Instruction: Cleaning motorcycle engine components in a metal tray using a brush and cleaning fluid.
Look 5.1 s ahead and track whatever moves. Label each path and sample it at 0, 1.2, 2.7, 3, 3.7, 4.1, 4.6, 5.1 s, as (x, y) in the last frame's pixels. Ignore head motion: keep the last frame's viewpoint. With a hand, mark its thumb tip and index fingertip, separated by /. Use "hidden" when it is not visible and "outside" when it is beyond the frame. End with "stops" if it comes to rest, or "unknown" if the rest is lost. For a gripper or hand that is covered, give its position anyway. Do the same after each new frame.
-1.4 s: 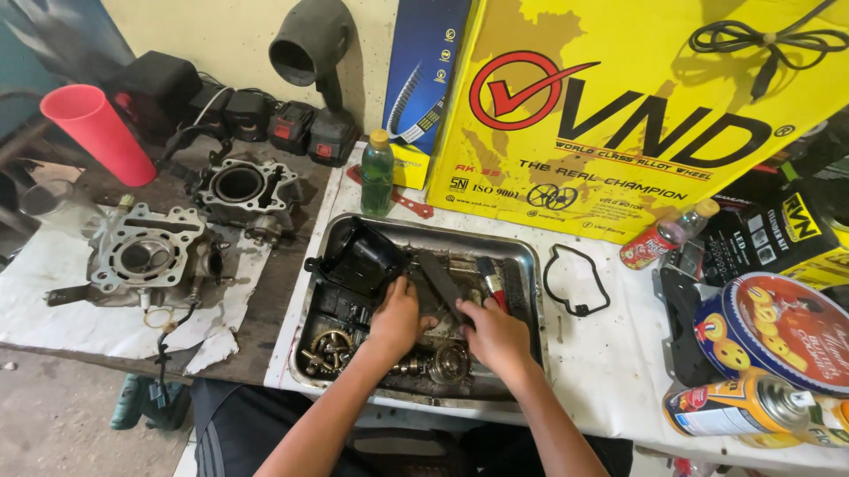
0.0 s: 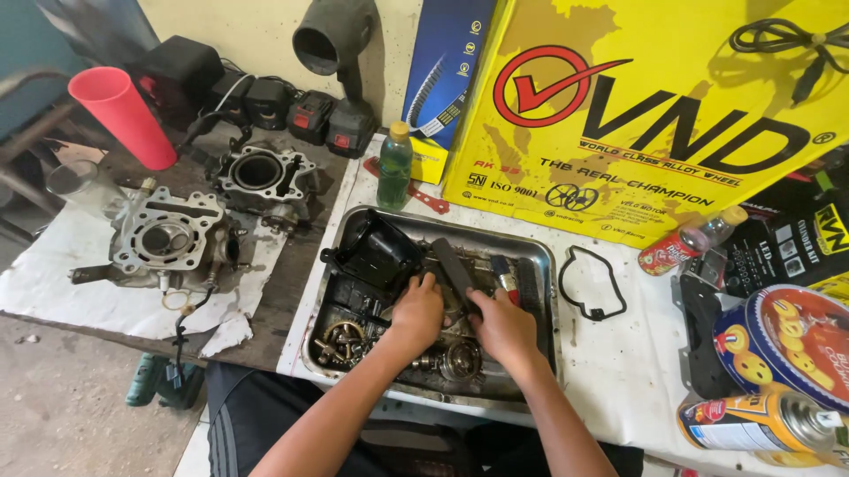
dark flat metal plate: (456, 276) (473, 299) (467, 286) (470, 293) (475, 275) (480, 274) (478, 274) (474, 282)
left hand: (447, 322)/(430, 297) (444, 315)/(432, 293) (449, 303)/(430, 287) (456, 306)/(431, 285) (458, 303)/(433, 286) (459, 299)/(437, 271) (464, 309)/(439, 279) (455, 311)/(432, 283)
right hand: (473, 320)/(469, 299) (497, 349)/(493, 325) (483, 339)/(481, 319) (490, 348)/(490, 330) (489, 323)/(488, 301) (486, 321)/(489, 302) (489, 323)/(489, 305) (490, 333)/(490, 314)

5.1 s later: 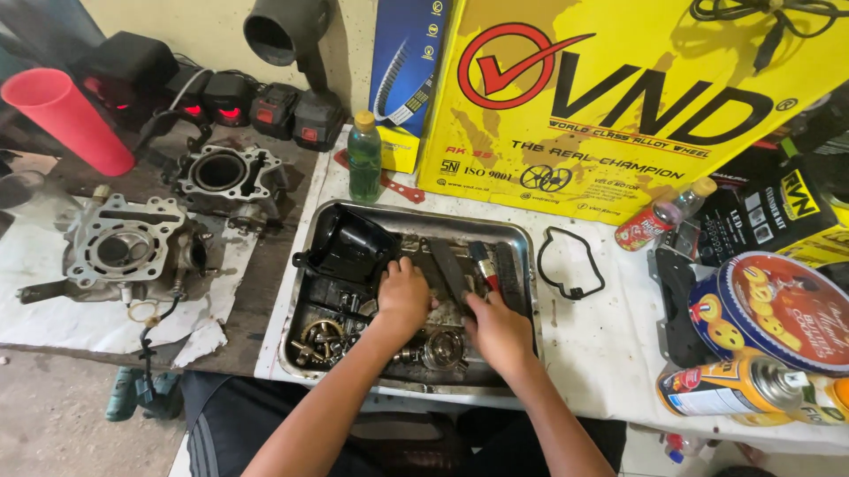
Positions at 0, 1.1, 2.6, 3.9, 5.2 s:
dark flat metal plate: (451, 274) (454, 284) (452, 273) (458, 281) (466, 291)
left hand: (435, 305)/(411, 278) (440, 299)/(410, 270) (439, 305)/(413, 272) (415, 297)/(410, 297) (434, 299)/(419, 270)
right hand: (469, 325)/(468, 306) (478, 331)/(473, 306) (472, 315)/(467, 294) (478, 328)/(472, 305) (486, 345)/(482, 327)

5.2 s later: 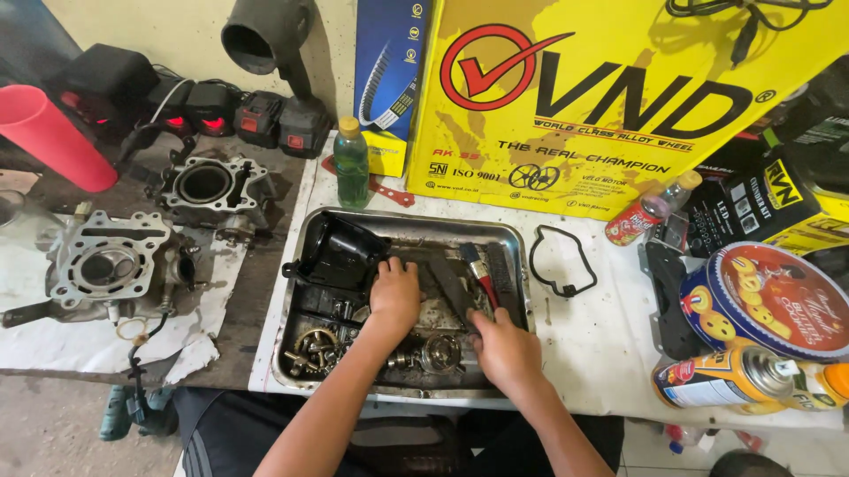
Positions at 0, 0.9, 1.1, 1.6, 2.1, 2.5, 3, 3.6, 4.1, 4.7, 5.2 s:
dark flat metal plate: (452, 289) (445, 290) (434, 274) (433, 275) (432, 277) (433, 274) (433, 273) (434, 274) (434, 276) (439, 278) (442, 281)
left hand: (421, 298)/(404, 270) (408, 282)/(401, 270) (402, 281)/(399, 269) (398, 277)/(398, 262) (395, 293)/(395, 244) (408, 299)/(396, 246) (409, 300)/(397, 246) (406, 297)/(399, 249) (406, 300)/(397, 253) (412, 302)/(402, 255) (412, 304)/(405, 256)
right hand: (475, 341)/(470, 323) (477, 340)/(466, 320) (458, 322)/(450, 300) (457, 330)/(450, 310) (465, 333)/(457, 314) (458, 323)/(452, 304) (456, 325)/(453, 306) (457, 326)/(452, 305) (456, 327)/(452, 306) (459, 329)/(456, 307) (461, 332)/(460, 312)

